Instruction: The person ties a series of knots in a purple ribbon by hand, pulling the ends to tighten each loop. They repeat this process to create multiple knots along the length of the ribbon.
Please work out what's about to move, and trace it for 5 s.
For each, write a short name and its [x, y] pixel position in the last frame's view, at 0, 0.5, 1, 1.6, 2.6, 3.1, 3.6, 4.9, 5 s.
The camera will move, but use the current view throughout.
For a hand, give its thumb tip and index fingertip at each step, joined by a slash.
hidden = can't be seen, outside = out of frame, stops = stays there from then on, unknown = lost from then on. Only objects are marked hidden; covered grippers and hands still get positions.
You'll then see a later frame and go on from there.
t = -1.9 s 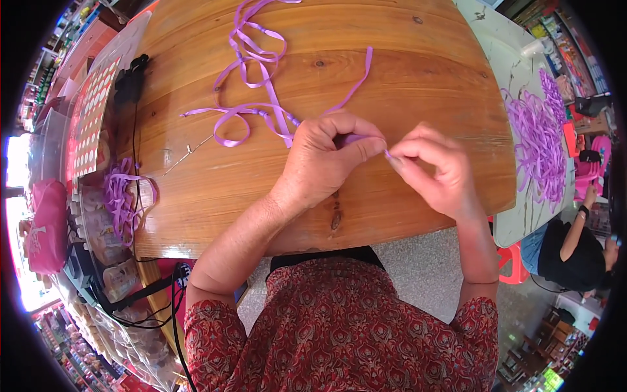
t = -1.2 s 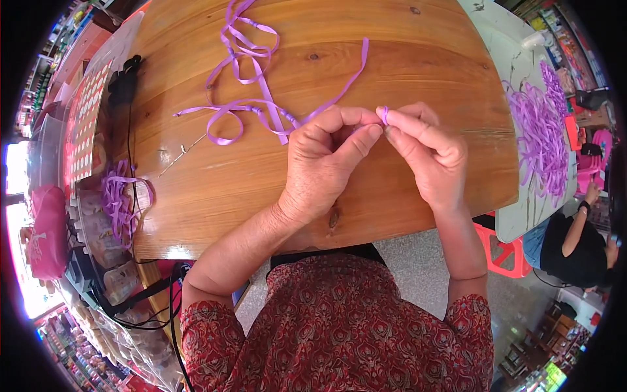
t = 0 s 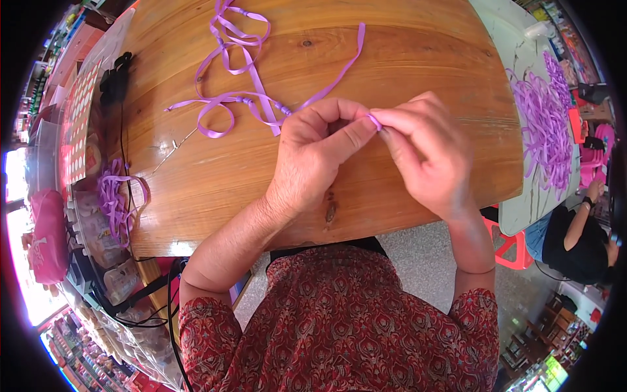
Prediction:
purple ribbon with beads: [374, 121] [371, 124] [363, 116] [372, 119] [369, 112] [387, 129] [379, 128] [381, 134] [401, 123]
left hand: [369, 122]/[370, 120] [368, 122]/[367, 120] [370, 120]/[365, 115] [360, 120]/[369, 113] [360, 117]/[367, 113] [379, 142]/[381, 122] [375, 134]/[376, 125] [375, 125]/[381, 108] [371, 114]/[378, 93]
right hand: [388, 130]/[380, 111] [389, 132]/[382, 109] [386, 124]/[388, 117] [393, 121]/[381, 117] [384, 121]/[383, 111] [399, 127]/[403, 121] [400, 126]/[401, 115] [426, 126]/[428, 119] [431, 122]/[433, 115]

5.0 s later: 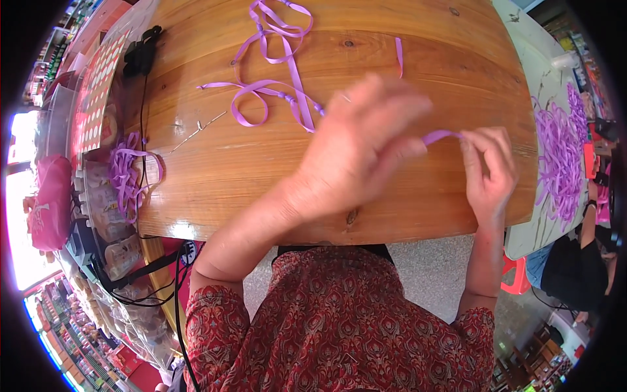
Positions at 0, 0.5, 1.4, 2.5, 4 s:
purple ribbon with beads: [433, 137] [334, 126] [354, 92] [394, 70] [414, 132]
purple ribbon with beads: [266, 81] [266, 81] [266, 81] [262, 93] [247, 118]
left hand: [411, 125]/[422, 107] [314, 112]/[319, 93] [358, 101]/[355, 86] [248, 85]/[249, 78] [241, 128]/[234, 112]
right hand: [461, 141]/[464, 135] [354, 129]/[352, 95] [375, 95]/[375, 85] [544, 125]/[544, 114] [592, 164]/[589, 145]

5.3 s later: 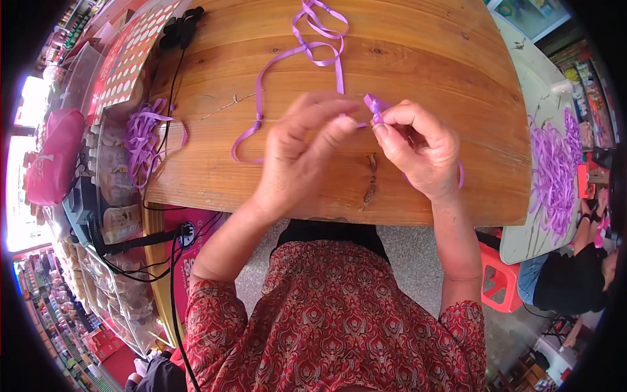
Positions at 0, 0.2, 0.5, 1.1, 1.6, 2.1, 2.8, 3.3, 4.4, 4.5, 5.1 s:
purple ribbon with beads: [375, 110] [378, 108] [384, 105] [382, 103] [391, 131] [396, 126] [385, 121] [389, 115] [402, 133] [406, 131] [392, 132]
left hand: [353, 126]/[353, 109] [382, 134]/[382, 116] [384, 125]/[384, 113] [374, 114]/[379, 113] [370, 100]/[374, 95] [385, 115]/[384, 106] [398, 134]/[394, 120] [392, 123]/[393, 106] [385, 121]/[398, 138] [388, 122]/[401, 136] [377, 117]/[383, 110]
right hand: [382, 131]/[382, 129] [383, 129]/[386, 126] [388, 122]/[392, 120] [379, 121]/[386, 126] [406, 119]/[408, 88] [416, 119]/[420, 103] [403, 133]/[411, 108] [398, 129]/[405, 95] [395, 136]/[400, 116] [399, 132]/[404, 116] [404, 122]/[399, 90]

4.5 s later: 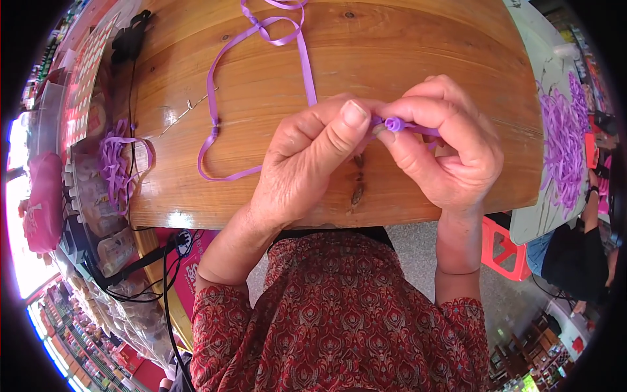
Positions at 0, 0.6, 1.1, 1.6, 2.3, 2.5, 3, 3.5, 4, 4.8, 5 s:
purple ribbon with beads: [394, 124] [374, 128] [376, 131] [380, 112] [395, 128] [394, 135] [379, 143] [389, 235] [416, 221] [414, 175] [412, 173]
left hand: [368, 115]/[388, 129] [351, 110]/[359, 98] [357, 107]/[362, 98] [367, 118]/[371, 105] [363, 111]/[368, 90] [354, 104]/[363, 78] [332, 109]/[336, 74] [300, 119]/[322, 82] [378, 176]/[399, 143] [399, 180]/[399, 164] [395, 183]/[395, 164]
right hand: [385, 124]/[390, 105] [390, 110]/[379, 67] [401, 110]/[396, 87] [387, 121]/[393, 97] [417, 102]/[420, 77] [417, 100]/[421, 62] [398, 156]/[430, 115] [556, 190]/[558, 165] [452, 194]/[470, 166] [421, 178]/[440, 163] [421, 176]/[435, 170]

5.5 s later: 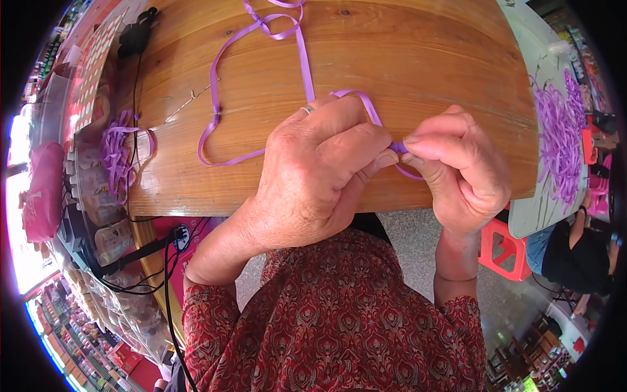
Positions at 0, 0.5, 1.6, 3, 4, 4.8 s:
purple ribbon with beads: [398, 147] [404, 159] [398, 157] [459, 112] [567, 128] [574, 130]
left hand: [385, 162]/[381, 147] [403, 173]/[397, 155] [404, 175]/[401, 171] [387, 121]/[406, 132] [401, 135]/[408, 126] [420, 208]/[408, 194]
right hand: [401, 155]/[411, 140] [404, 175]/[413, 156] [415, 175]/[417, 147] [430, 141]/[432, 118] [579, 130]/[586, 120] [265, 24]/[279, 16]

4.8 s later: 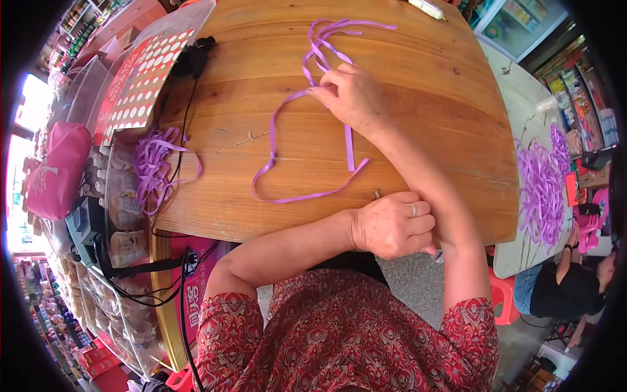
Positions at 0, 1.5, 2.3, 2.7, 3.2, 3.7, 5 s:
purple ribbon with beads: [273, 157] [412, 101] [429, 127] [421, 138] [389, 107] [339, 109] [353, 107]
purple ribbon with beads: [328, 67] [350, 87] [297, 109] stops
left hand: [422, 249]/[415, 238] [337, 86]/[344, 84] [394, 133]/[398, 127] [403, 133]/[404, 117] [329, 93]/[334, 83] [397, 137]/[394, 134] [395, 132]/[391, 134]
right hand: [317, 92]/[329, 87] [440, 111]/[434, 103] [437, 127]/[434, 110] [409, 137]/[411, 113] [441, 131]/[440, 125] [429, 140]/[428, 132] [418, 149]/[418, 124]

